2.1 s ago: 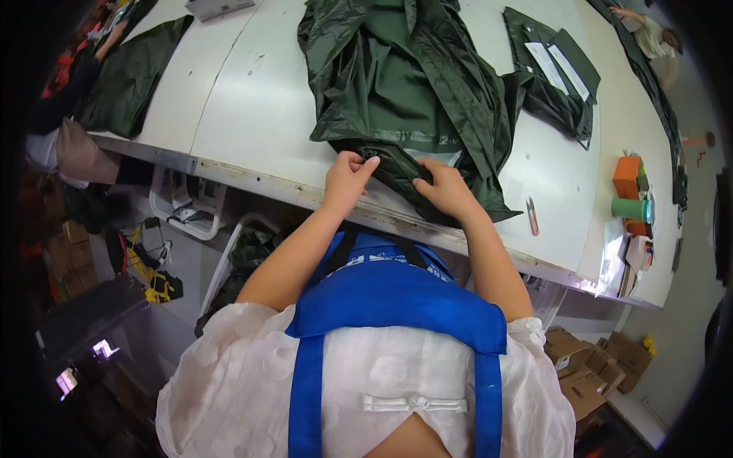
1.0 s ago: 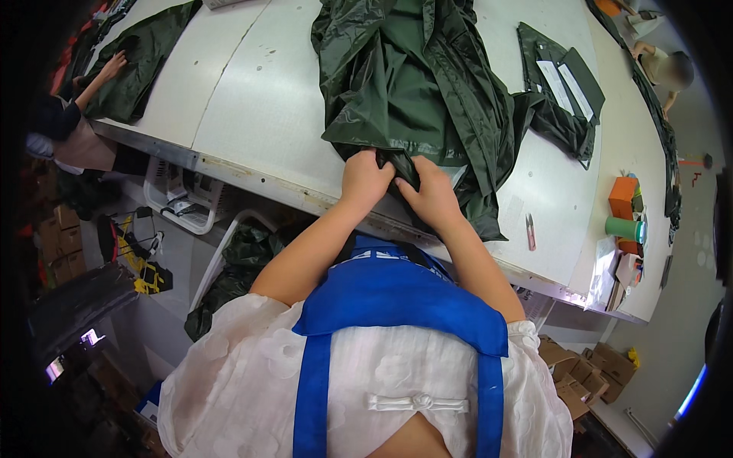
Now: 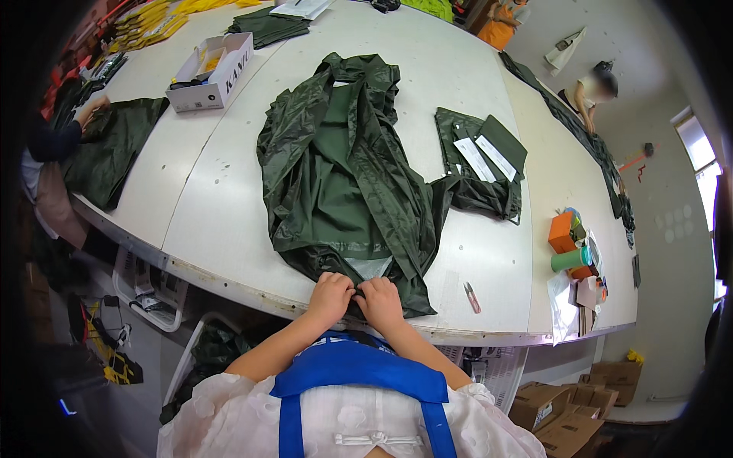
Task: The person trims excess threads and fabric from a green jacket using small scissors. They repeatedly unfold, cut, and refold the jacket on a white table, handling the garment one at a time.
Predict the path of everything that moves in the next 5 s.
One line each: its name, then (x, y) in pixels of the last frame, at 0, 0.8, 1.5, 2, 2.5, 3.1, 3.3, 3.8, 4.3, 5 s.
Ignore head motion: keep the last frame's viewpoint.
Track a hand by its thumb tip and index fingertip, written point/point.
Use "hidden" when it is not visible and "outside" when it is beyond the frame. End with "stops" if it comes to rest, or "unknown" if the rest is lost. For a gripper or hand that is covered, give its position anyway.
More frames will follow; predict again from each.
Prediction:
dark green jacket: (349, 183) (352, 192) (355, 226) (338, 222) (315, 222) (297, 210) (305, 212) (297, 209) (298, 213) (306, 210)
small thread scissors: (472, 298) (472, 298) (513, 301) (399, 224) (375, 224) (341, 225) (345, 219) (335, 258) (330, 255) (365, 181)
left hand: (354, 291)/(349, 289) (298, 258)/(303, 246) (372, 284)/(379, 268) (275, 229)/(264, 195) (258, 245)/(257, 219) (262, 252)/(260, 226) (281, 238)/(285, 230) (279, 236)/(280, 203) (287, 248)/(283, 207) (290, 266)/(287, 227)
right hand: (358, 298)/(362, 289) (393, 304)/(393, 299) (513, 309)/(514, 310) (393, 222)/(375, 228) (291, 329)/(284, 325) (349, 223)/(333, 220) (346, 218)/(330, 211) (322, 269)/(337, 244) (316, 268)/(339, 247) (367, 189)/(361, 193)

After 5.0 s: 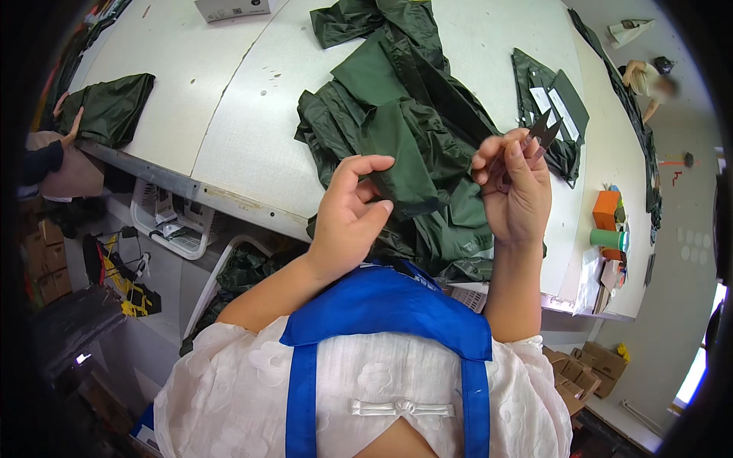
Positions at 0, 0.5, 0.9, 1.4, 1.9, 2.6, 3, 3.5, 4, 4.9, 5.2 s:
dark green jacket: (418, 143) (423, 126) (425, 134) (425, 137) (421, 136) (430, 130) (416, 118) (384, 150) (381, 157) (354, 178) (354, 177)
small thread scissors: (535, 140) (524, 157) (499, 178) (468, 203) (486, 192) (480, 159) (518, 195) (548, 229) (585, 264) (444, 169) (410, 189)
left hand: (389, 210)/(390, 160) (426, 183)/(428, 166) (388, 177)/(392, 176) (410, 200)/(414, 207) (410, 205)/(412, 210) (349, 114)/(327, 107) (281, 55)/(295, 45) (276, 211)/(274, 155) (149, 132)/(163, 110) (381, 233)/(380, 197) (404, 262)/(416, 230)
right hand: (515, 141)/(504, 142) (490, 163)/(484, 167) (546, 176)/(540, 165) (449, 212)/(466, 190) (454, 209)/(478, 167) (470, 161)/(473, 136) (545, 163)/(541, 135) (535, 225)/(547, 206) (577, 257)/(585, 251) (419, 172)/(430, 162) (404, 198)/(413, 189)

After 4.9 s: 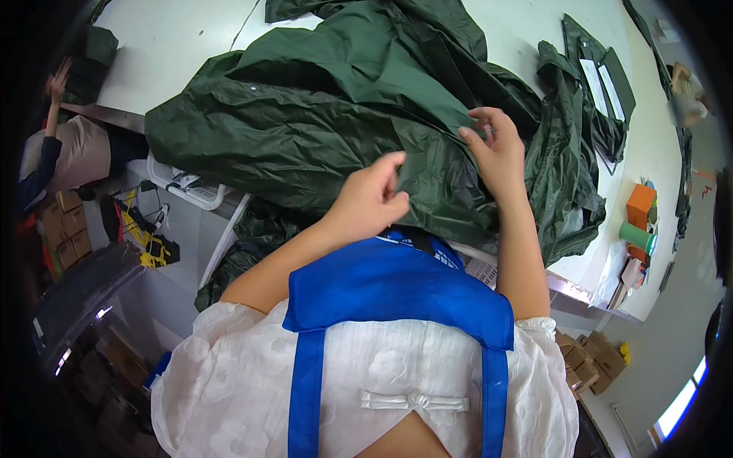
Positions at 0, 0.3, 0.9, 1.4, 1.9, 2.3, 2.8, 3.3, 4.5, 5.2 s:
dark green jacket: (378, 132) (377, 130) (383, 145) (397, 144) (394, 136) (384, 128) (379, 130) (378, 129) (421, 111) (428, 100)
small thread scissors: (483, 132) (442, 150) (529, 141) (541, 137) (491, 184) (484, 187) (472, 188) (467, 190) (542, 110) (494, 107)
left hand: (404, 197)/(406, 156) (428, 232)/(445, 197) (426, 282)/(461, 279) (417, 189)/(444, 189) (423, 190)/(434, 161) (418, 188)/(431, 163) (411, 178)/(432, 163) (411, 180)/(431, 168) (419, 48)/(408, 42) (386, 102)/(378, 68)
right hand: (454, 131)/(468, 121) (434, 159)/(446, 149) (509, 148)/(498, 132) (517, 140)/(506, 126) (489, 205)/(491, 171) (465, 196)/(468, 176) (460, 210)/(480, 178) (458, 204)/(474, 179) (535, 111)/(544, 104) (490, 111)/(509, 113)

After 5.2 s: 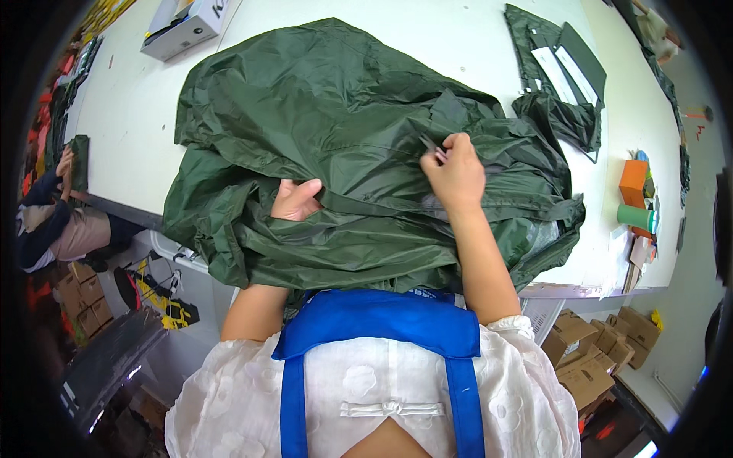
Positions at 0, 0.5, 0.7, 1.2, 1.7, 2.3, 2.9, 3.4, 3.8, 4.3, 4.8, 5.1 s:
dark green jacket: (361, 166) (359, 173) (359, 176) (375, 176) (386, 177) (375, 161) (377, 159) (387, 154) (394, 154) stops
small thread scissors: (433, 148) (439, 151) (501, 169) (485, 200) (476, 220) (442, 128) (484, 118) (493, 180) (481, 198) (483, 158) (494, 153) (487, 153)
left hand: (316, 185)/(308, 147) (316, 214)/(306, 169) (307, 220)/(302, 190) (301, 255)/(317, 246) (427, 135)/(425, 128) (422, 128)/(420, 127) (418, 132)/(417, 129) (454, 164)/(457, 151) (457, 169)/(456, 163) (454, 173)/(452, 167) (469, 191)/(483, 180) (473, 195)/(486, 184)
right hand: (430, 153)/(450, 149) (443, 159)/(455, 153) (486, 181)/(493, 178) (470, 208)/(477, 207) (468, 222)/(472, 223) (449, 139)/(456, 129) (473, 125)/(486, 121) (469, 179)/(476, 170) (478, 185)/(482, 174) (482, 167)/(493, 160) (500, 162)/(511, 149) (495, 160)/(506, 149)

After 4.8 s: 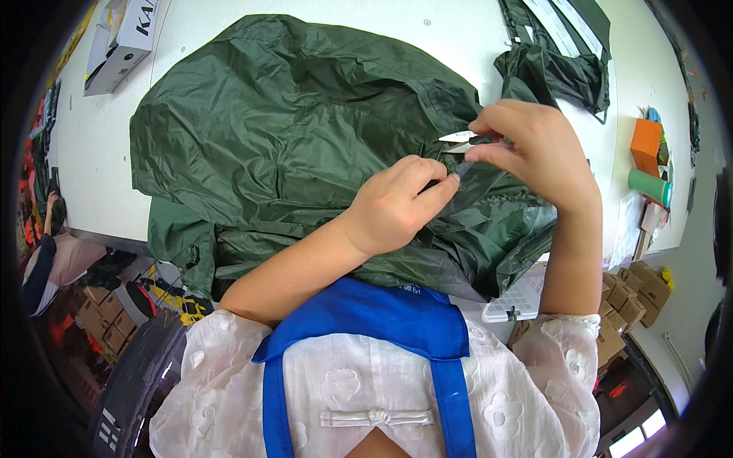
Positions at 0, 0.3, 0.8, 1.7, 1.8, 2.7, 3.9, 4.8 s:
dark green jacket: (344, 160) (341, 158) (353, 158) (303, 220) (308, 237) (306, 291) (282, 299) (284, 290)
small thread scissors: (467, 142) (459, 140) (575, 112) (555, 222) (514, 252) (487, 346) (444, 369) (440, 378)
left hand: (438, 192)/(454, 180) (443, 198)/(458, 184) (400, 192)/(413, 184) (410, 260)/(408, 158) (407, 292)/(426, 203) (393, 341)/(406, 327) (400, 340)/(394, 335) (406, 335)/(400, 329)
right hand: (476, 154)/(492, 134) (471, 150)/(485, 132) (591, 86)/(582, 81) (524, 221)/(507, 193) (494, 241)/(496, 205) (458, 334)/(467, 335) (451, 376)/(459, 367) (443, 390)/(446, 373)

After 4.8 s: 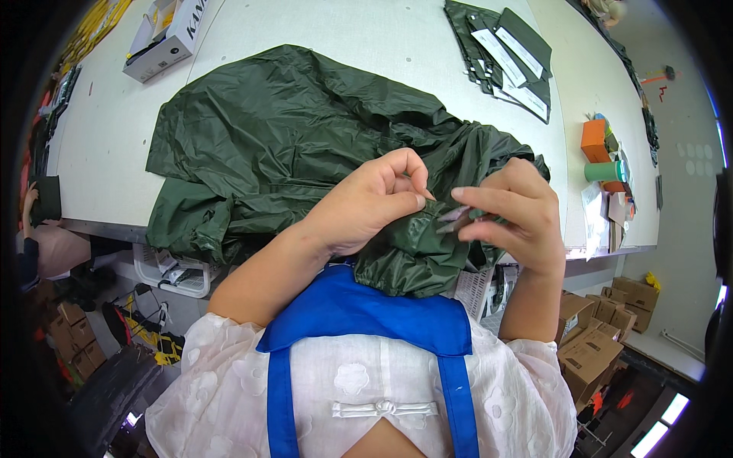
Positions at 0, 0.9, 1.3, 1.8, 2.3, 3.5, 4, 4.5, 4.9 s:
dark green jacket: (332, 160) (333, 165) (333, 167) (335, 169) (344, 164) (348, 157) (317, 164) (308, 161) (260, 152)
small thread scissors: (460, 219) (458, 226) (462, 231) (456, 235) (513, 196) (614, 166) (511, 163) (479, 103) (401, 116)
left hand: (424, 201)/(419, 189) (430, 210)/(416, 196) (430, 209)/(418, 198) (431, 214)/(418, 199) (438, 227)/(428, 204) (376, 223)/(377, 226) (337, 155)/(337, 141) (293, 100)/(294, 91) (366, 145)/(357, 116)
right hand: (466, 243)/(464, 202) (462, 246)/(478, 215) (471, 251)/(484, 222) (460, 251)/(475, 223) (485, 214)/(499, 190) (611, 159)/(604, 160) (508, 165)/(518, 131) (458, 120)/(450, 100) (387, 153)/(380, 134)

